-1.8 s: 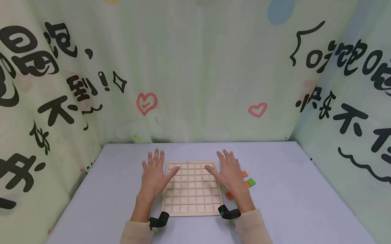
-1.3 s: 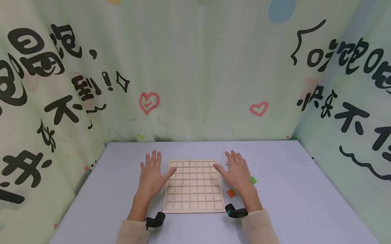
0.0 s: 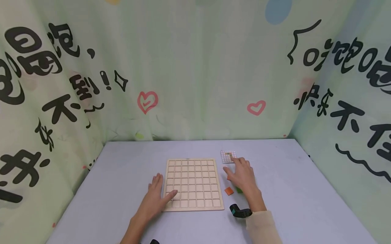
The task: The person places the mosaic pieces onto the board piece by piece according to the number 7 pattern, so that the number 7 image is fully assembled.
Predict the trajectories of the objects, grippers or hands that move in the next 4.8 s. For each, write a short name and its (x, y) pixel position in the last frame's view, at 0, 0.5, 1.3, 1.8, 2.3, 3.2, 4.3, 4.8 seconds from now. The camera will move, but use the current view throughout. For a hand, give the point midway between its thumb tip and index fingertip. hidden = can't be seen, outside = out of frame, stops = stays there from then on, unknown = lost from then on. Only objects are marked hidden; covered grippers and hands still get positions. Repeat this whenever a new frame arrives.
orange square mosaic tile: hidden hidden hidden hidden (232, 175) (228, 170) (210, 167) (200, 165)
left hand: (174, 180) (176, 186) (178, 193) (178, 193) unknown
right hand: (233, 161) (233, 168) (233, 173) (233, 175) (234, 175) (232, 169) (215, 166) (206, 164)

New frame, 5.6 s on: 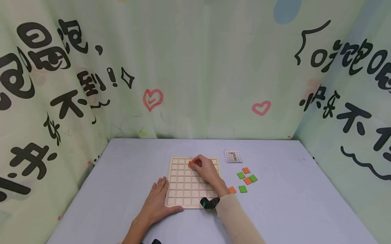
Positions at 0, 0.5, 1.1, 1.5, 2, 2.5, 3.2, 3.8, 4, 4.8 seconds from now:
right hand: (197, 162) (196, 162) (195, 164) (195, 163) (195, 163) (197, 166) (198, 166) (201, 164) (203, 163) (218, 160)

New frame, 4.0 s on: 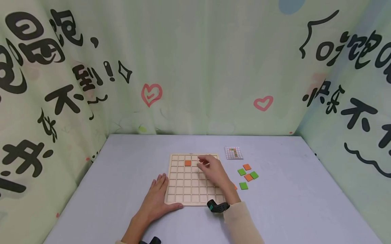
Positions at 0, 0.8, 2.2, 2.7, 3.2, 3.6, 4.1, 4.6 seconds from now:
green square mosaic tile: (242, 172) (242, 172) (242, 172) (242, 172) (240, 169) (237, 165) (235, 161) (230, 159)
right hand: (203, 160) (218, 157) (244, 166) (245, 170) (243, 169) (240, 164) (237, 160) (234, 159)

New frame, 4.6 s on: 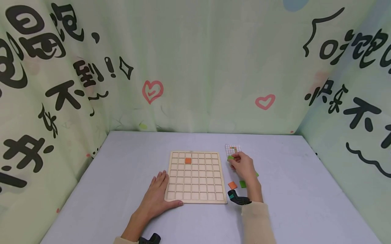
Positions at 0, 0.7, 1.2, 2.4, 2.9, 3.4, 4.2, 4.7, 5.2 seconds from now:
green square mosaic tile: (230, 158) (221, 157) (217, 157) (207, 158) (200, 160) (198, 160) stops
right hand: (235, 158) (226, 157) (223, 157) (214, 157) (207, 158) (204, 158) (202, 159) stops

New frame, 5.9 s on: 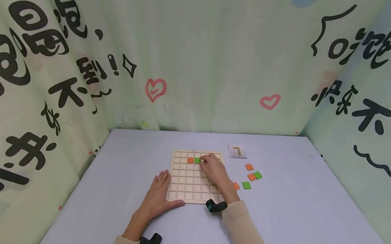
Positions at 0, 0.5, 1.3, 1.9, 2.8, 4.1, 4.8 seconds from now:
right hand: (205, 160) (211, 157) (222, 153) (231, 152) (243, 154) (252, 165) (252, 164)

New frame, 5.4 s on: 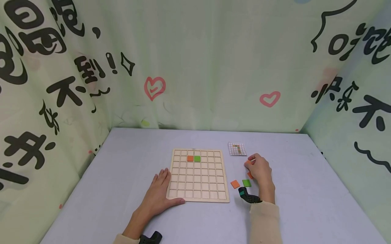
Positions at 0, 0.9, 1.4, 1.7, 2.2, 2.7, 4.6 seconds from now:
orange square mosaic tile: (250, 162) (250, 162) (249, 161) (249, 160) (246, 157) (242, 157) (239, 157)
right hand: (252, 161) (251, 161) (250, 161) (250, 159) (248, 156) (247, 156) (244, 157)

